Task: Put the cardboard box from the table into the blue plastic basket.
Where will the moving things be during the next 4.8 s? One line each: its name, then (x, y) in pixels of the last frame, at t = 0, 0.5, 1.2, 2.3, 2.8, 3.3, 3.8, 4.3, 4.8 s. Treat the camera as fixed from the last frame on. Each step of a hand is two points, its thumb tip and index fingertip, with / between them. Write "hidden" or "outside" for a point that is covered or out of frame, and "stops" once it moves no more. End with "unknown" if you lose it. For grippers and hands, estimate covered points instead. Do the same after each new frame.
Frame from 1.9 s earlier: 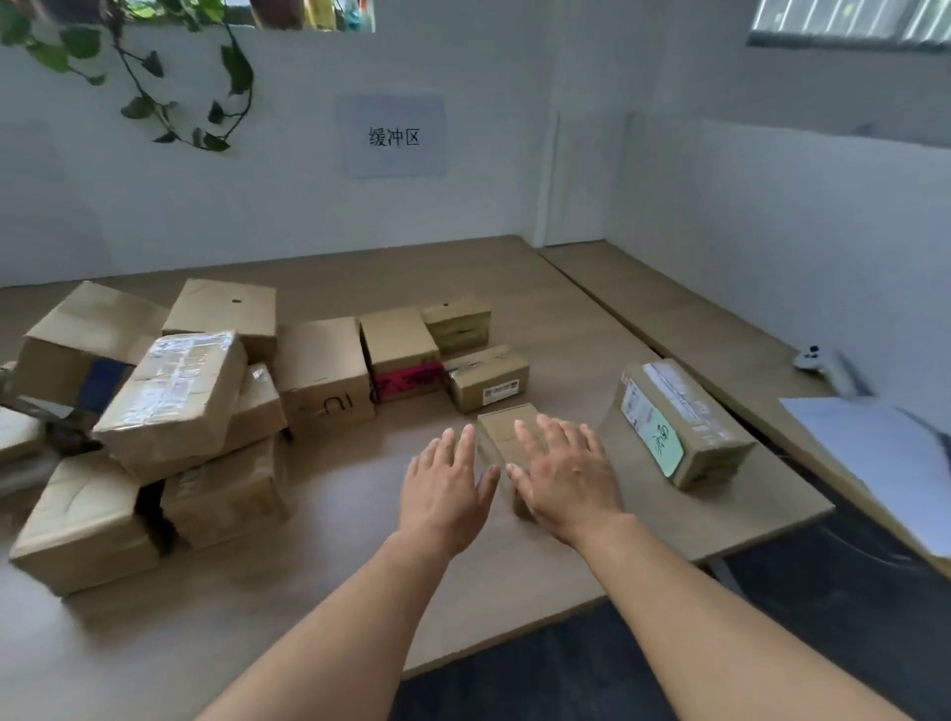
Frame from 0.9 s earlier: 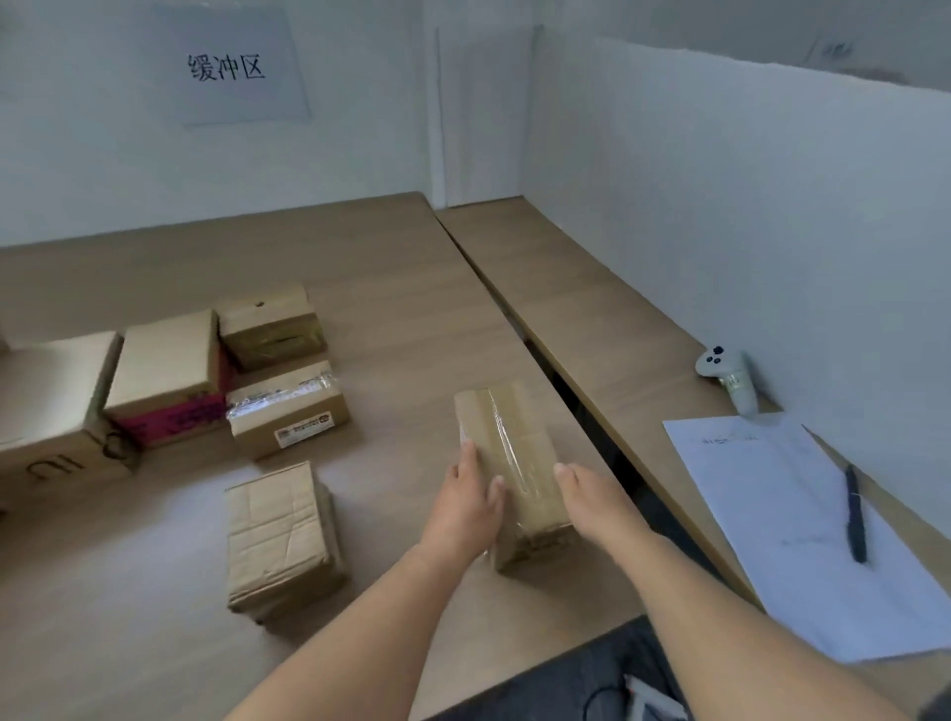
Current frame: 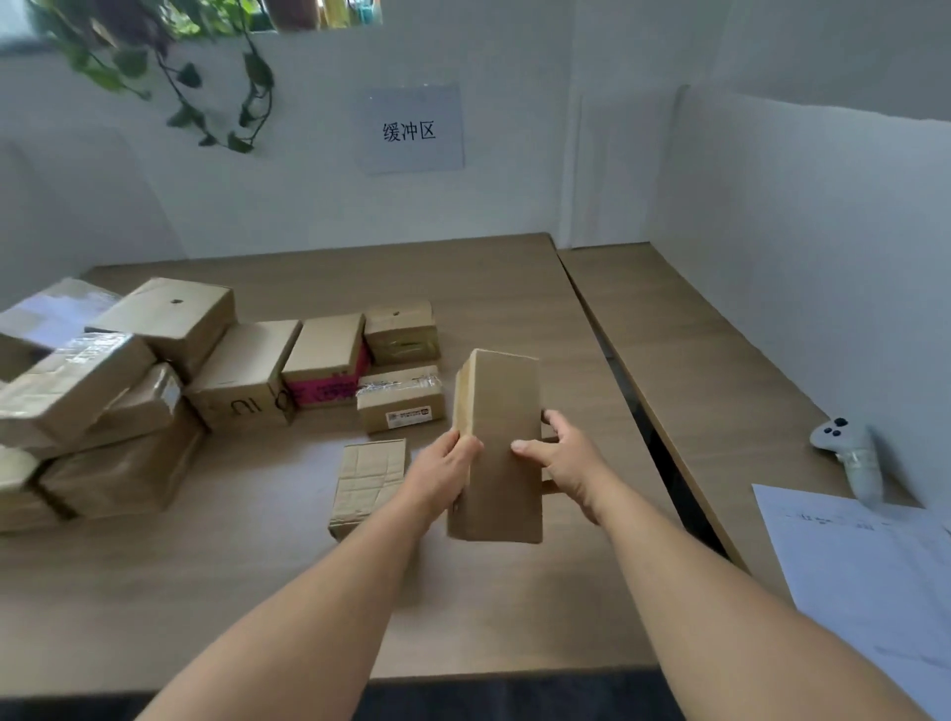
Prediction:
long cardboard box with green note: (498, 446) (377, 458) outside outside outside outside outside outside outside
left hand: (481, 436)/(488, 440) (341, 453)/(361, 420) outside outside outside outside outside outside outside
right hand: (513, 443)/(521, 416) (391, 434)/(425, 388) outside outside outside outside outside outside outside

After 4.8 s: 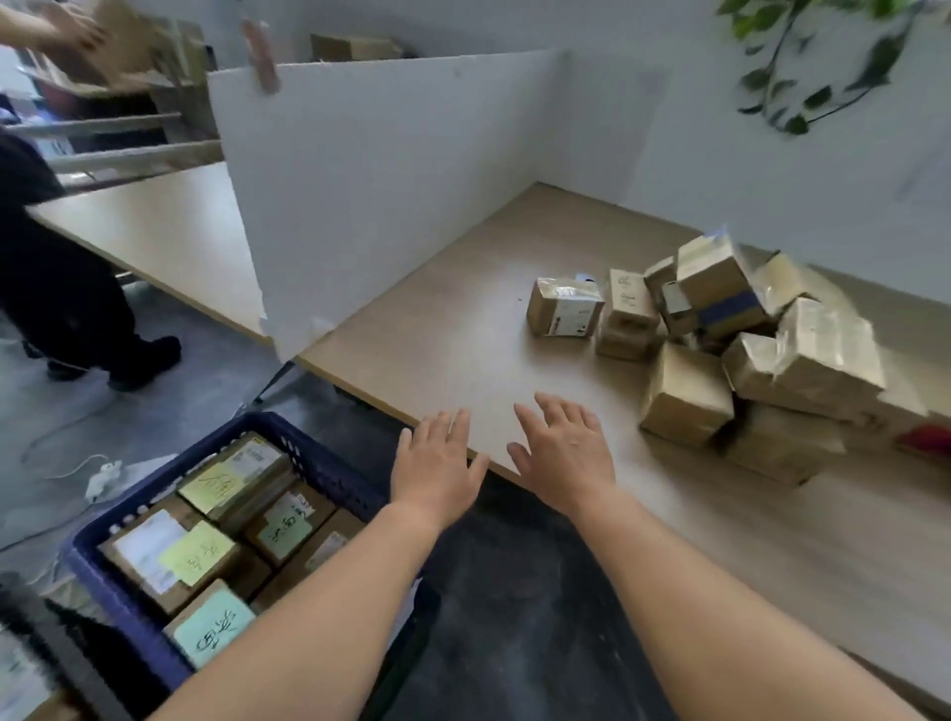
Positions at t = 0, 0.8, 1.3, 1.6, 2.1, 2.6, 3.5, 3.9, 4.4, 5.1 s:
cardboard box with pink tape: (924, 416) (924, 416) (924, 416) (924, 416) (924, 416) (928, 457) outside (941, 524) (799, 550) (512, 594)
left hand: (485, 443)/(462, 396) outside/(933, 497) outside outside outside outside/(943, 413) outside outside (907, 644)/(876, 587) outside/(516, 657)
right hand: (509, 436)/(516, 394) outside outside outside outside outside outside outside outside/(948, 594) (636, 669)/(590, 598)

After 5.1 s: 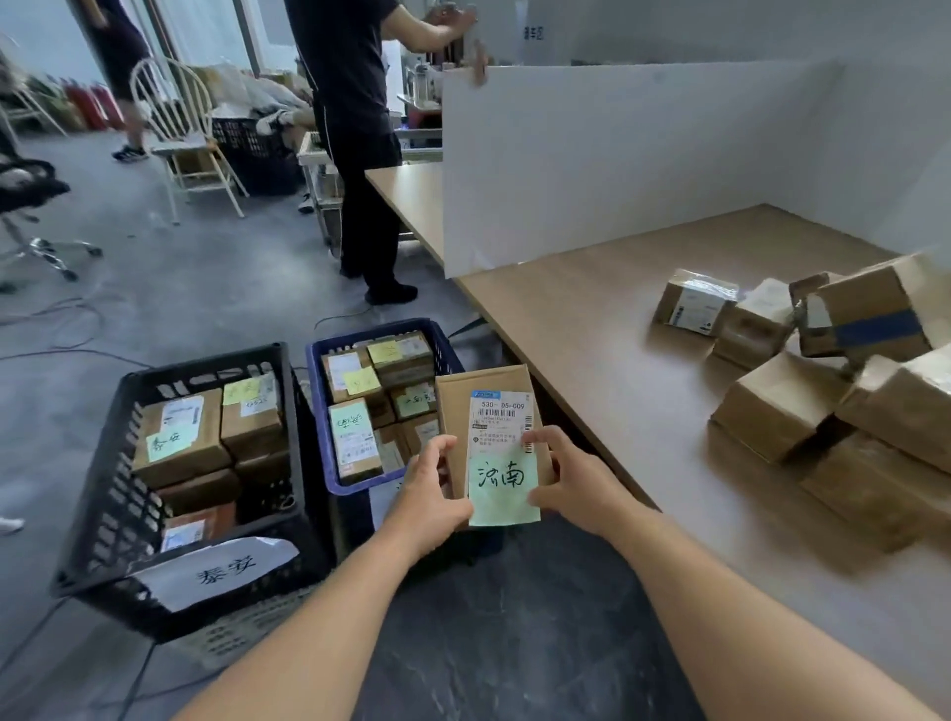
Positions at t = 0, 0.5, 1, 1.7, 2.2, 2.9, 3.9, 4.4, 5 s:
cardboard box with pink tape: (493, 443) (416, 427) (413, 396) (423, 394) (420, 419) (403, 444) (417, 426) (422, 409) (416, 396)
left hand: (470, 505)/(456, 436) (396, 469)/(381, 420) (403, 419)/(391, 384) (414, 411)/(400, 386) (403, 433)/(395, 407) (388, 451)/(388, 435) (395, 434)/(374, 434) (401, 412)/(397, 399) (388, 401)/(379, 388)
right hand: (531, 493)/(524, 436) (442, 457)/(433, 409) (441, 403)/(429, 370) (447, 396)/(436, 373) (438, 425)/(430, 398) (431, 449)/(412, 423) (437, 411)/(436, 396) (442, 416)/(446, 391) (426, 399)/(423, 385)

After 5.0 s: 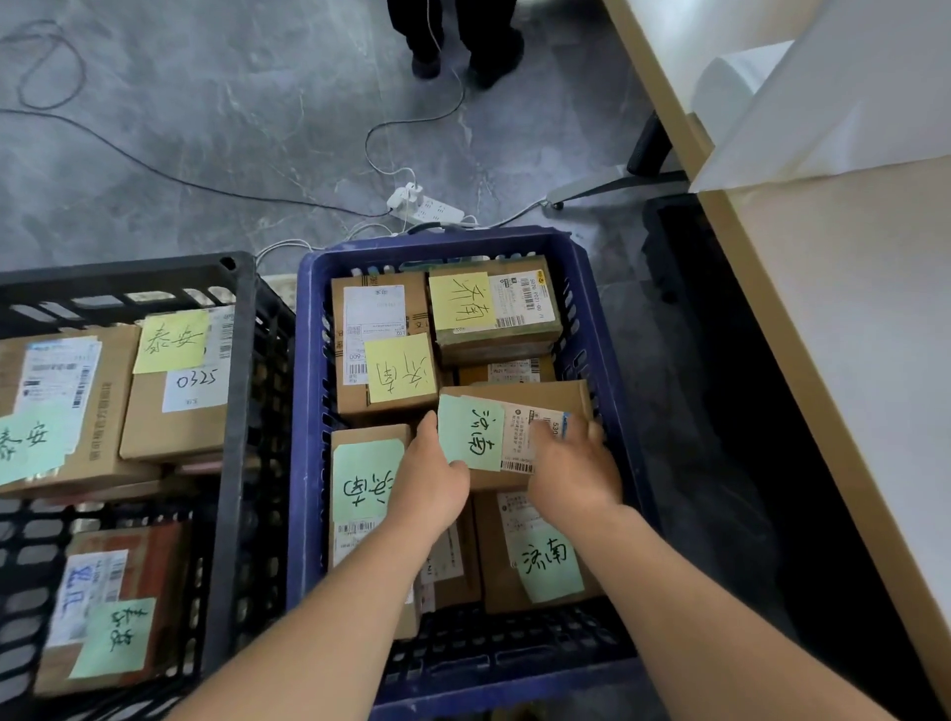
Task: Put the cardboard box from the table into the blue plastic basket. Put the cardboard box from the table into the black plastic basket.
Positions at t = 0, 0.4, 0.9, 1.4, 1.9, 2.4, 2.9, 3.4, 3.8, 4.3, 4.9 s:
cardboard box with pink tape: (514, 433) (506, 383) (510, 391) stops
left hand: (455, 459)/(443, 407) (461, 424)/(453, 371) (507, 444)/(490, 380) outside unknown
right hand: (537, 469)/(536, 420) (541, 414)/(535, 376) (561, 465)/(559, 418) outside unknown

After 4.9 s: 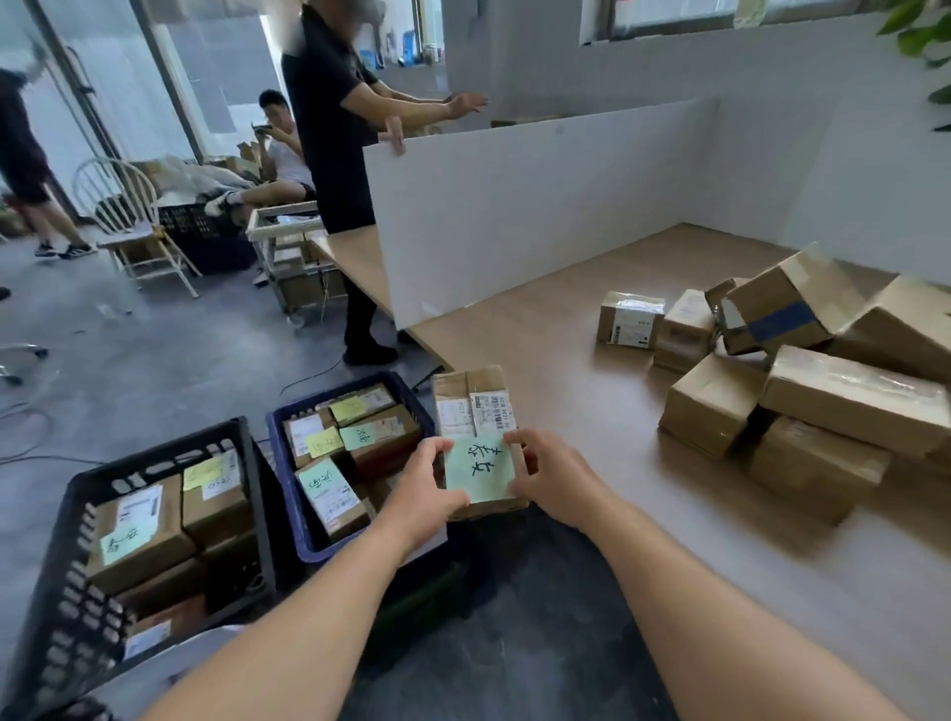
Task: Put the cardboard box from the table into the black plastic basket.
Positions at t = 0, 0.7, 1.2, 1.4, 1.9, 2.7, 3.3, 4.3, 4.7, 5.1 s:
cardboard box with shiny clear tape: (478, 440) (218, 465) (136, 538) (142, 558) (166, 594) (138, 621) (130, 617) stops
left hand: (466, 497)/(452, 442) (212, 516)/(189, 470) (107, 582)/(108, 541) (113, 601)/(115, 564) (143, 630)/(140, 601) (116, 643)/(115, 621) (114, 584)/(110, 559) (379, 397)/(383, 364) (573, 405)/(567, 362) (703, 412)/(694, 372)
right hand: (511, 484)/(501, 434) (243, 496)/(237, 442) (154, 551)/(156, 504) (161, 568)/(165, 524) (182, 597)/(189, 560) (157, 622)/(161, 591) (168, 572)/(173, 552) (391, 397)/(426, 378) (602, 412)/(639, 392) (755, 434)/(794, 426)

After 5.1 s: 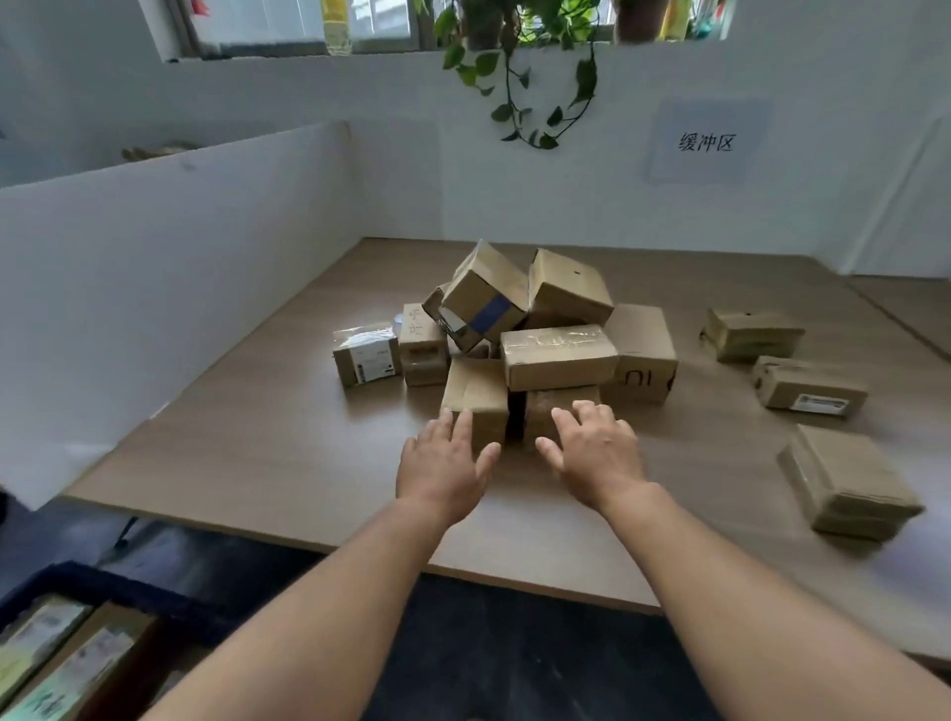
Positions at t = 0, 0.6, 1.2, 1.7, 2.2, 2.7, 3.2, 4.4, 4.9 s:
flat taped cardboard box: (559, 357) (557, 353) (543, 397) (484, 489) (393, 558) (175, 669) outside outside outside
left hand: (494, 436)/(466, 398) (524, 354)/(499, 337) (507, 376)/(485, 374) (425, 505)/(400, 454) (329, 623)/(309, 586) outside/(21, 688) outside outside outside
right hand: (539, 433)/(556, 409) (591, 352)/(626, 340) (589, 385)/(605, 379) (552, 473)/(552, 424) (462, 564)/(451, 532) (236, 659)/(226, 557) outside outside outside

